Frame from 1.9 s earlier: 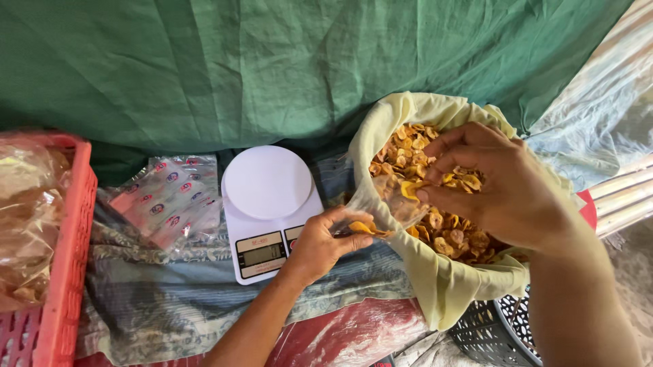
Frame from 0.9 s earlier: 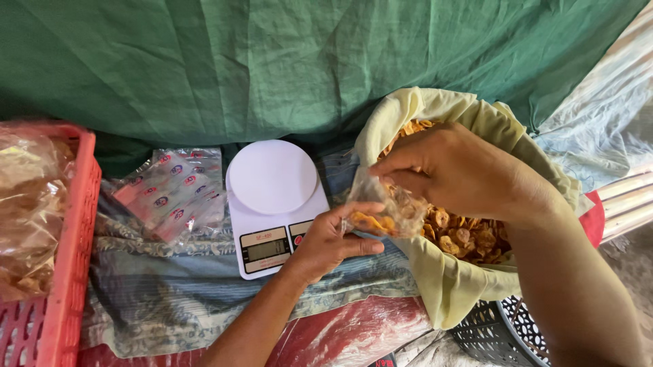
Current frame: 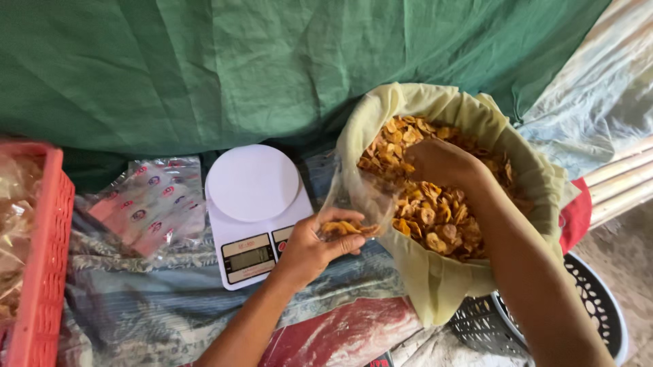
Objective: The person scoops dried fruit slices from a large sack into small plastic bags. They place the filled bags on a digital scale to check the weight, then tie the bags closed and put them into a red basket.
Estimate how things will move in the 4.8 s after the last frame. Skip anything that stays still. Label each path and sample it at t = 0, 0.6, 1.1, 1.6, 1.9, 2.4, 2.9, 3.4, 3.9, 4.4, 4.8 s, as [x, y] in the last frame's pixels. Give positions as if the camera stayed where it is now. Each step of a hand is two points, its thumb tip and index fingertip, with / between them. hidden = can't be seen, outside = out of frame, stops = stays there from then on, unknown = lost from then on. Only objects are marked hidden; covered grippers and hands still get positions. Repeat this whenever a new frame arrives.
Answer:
pinch of dried fruit slices: hidden hidden [412, 146] [381, 174] [379, 183] hidden hidden hidden hidden hidden hidden
pinch of dried fruit slices: hidden hidden hidden hidden hidden hidden hidden hidden hidden [406, 160] [377, 183]
right hand: [411, 181]/[408, 167] [412, 180]/[408, 177] [419, 149]/[416, 136] [393, 183]/[397, 170] [391, 188]/[395, 179] [377, 211]/[372, 206] [383, 231]/[366, 231] [397, 181]/[397, 175] [392, 184]/[400, 173] [413, 167]/[413, 158] [394, 189]/[386, 170]

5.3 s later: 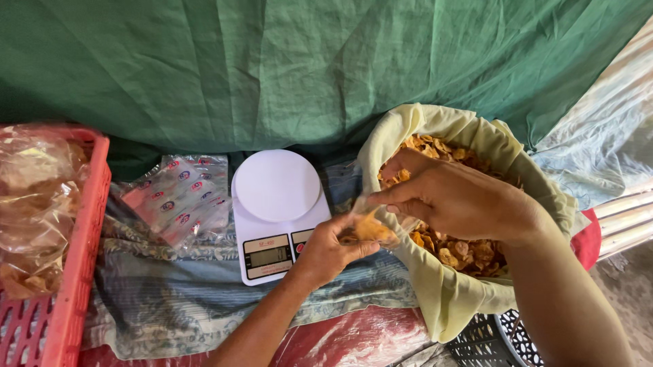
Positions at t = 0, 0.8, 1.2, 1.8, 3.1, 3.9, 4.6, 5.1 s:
pinch of dried fruit slices: hidden hidden hidden [437, 191] [415, 187] [381, 224] hidden hidden
right hand: [399, 212]/[369, 205] [426, 234]/[411, 182] [432, 213]/[418, 177] [430, 205]/[430, 195] [439, 196]/[440, 180] [395, 227]/[385, 211] [430, 210]/[429, 190] [408, 217]/[400, 197]

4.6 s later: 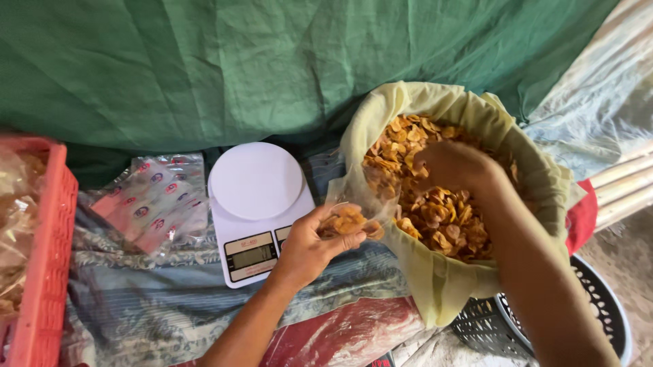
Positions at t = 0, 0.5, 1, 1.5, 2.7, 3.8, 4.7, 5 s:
small clear plastic bag of fruit slices: [357, 209] [349, 208] [353, 206] [349, 209] [350, 202] [353, 203] [347, 205] [343, 204]
pinch of dried fruit slices: hidden hidden [406, 161] [359, 187] hidden hidden hidden hidden
left hand: [362, 237]/[358, 211] [355, 234]/[352, 210] [357, 234]/[352, 209] [358, 236]/[352, 209] [350, 230]/[346, 206] stops
right hand: [415, 190]/[414, 169] [393, 200]/[383, 179] [418, 156]/[413, 146] [366, 188]/[363, 182] [404, 179]/[399, 169] [381, 192]/[371, 186] [407, 201]/[395, 178] [423, 197]/[411, 188]

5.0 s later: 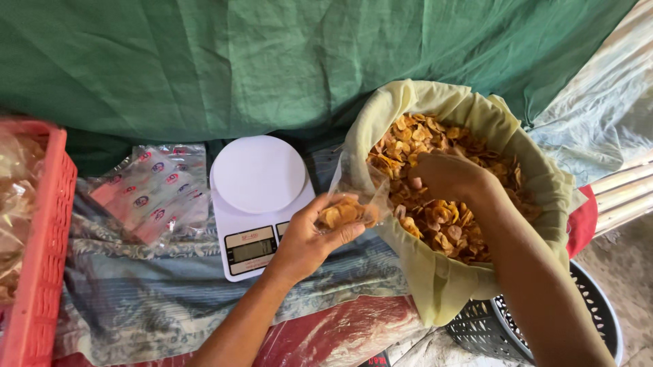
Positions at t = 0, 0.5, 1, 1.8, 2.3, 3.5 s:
right hand: [429, 197]/[417, 188] [415, 180]/[413, 178] [402, 195]/[399, 173] [405, 181]/[402, 170] [430, 152]/[419, 128] [406, 182]/[397, 173]

